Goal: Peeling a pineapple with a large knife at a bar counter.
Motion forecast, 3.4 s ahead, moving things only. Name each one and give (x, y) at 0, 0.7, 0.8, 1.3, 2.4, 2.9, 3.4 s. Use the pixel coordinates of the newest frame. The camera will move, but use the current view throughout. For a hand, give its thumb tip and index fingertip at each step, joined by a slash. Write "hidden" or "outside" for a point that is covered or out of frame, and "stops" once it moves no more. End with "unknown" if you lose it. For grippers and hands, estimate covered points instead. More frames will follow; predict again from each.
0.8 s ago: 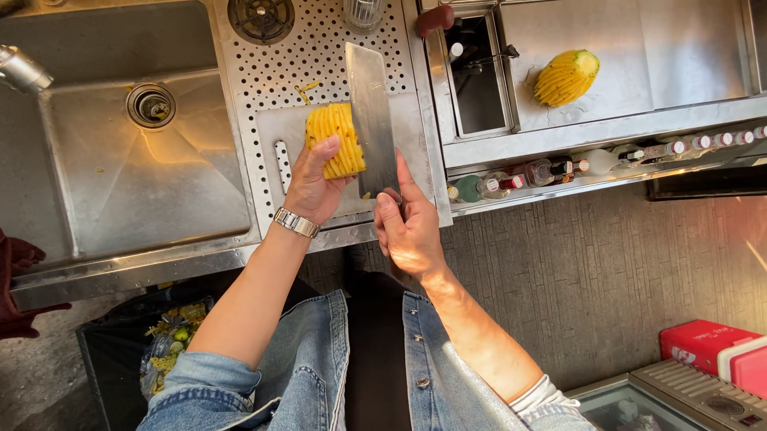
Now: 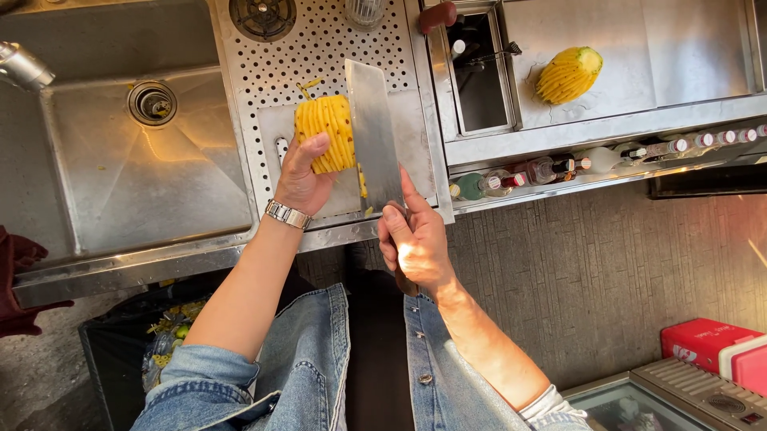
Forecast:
peeled, grooved pineapple piece: (326, 134) (334, 140) (336, 145) (339, 151) (324, 138) (336, 151) (341, 159)
large cleaver with wooden handle: (375, 153) (380, 147) (378, 129) (376, 128) (377, 166) (381, 141) (379, 131)
left hand: (321, 137)/(332, 106) (331, 147)/(334, 110) (335, 151)/(336, 113) (340, 155)/(340, 121) (321, 146)/(330, 110) (338, 163)/(340, 120) (341, 172)/(343, 129)
right hand: (385, 212)/(398, 166) (385, 204)/(399, 158) (386, 189)/(402, 144) (384, 185)/(399, 142) (389, 222)/(401, 175) (388, 200)/(405, 154) (389, 186)/(402, 144)

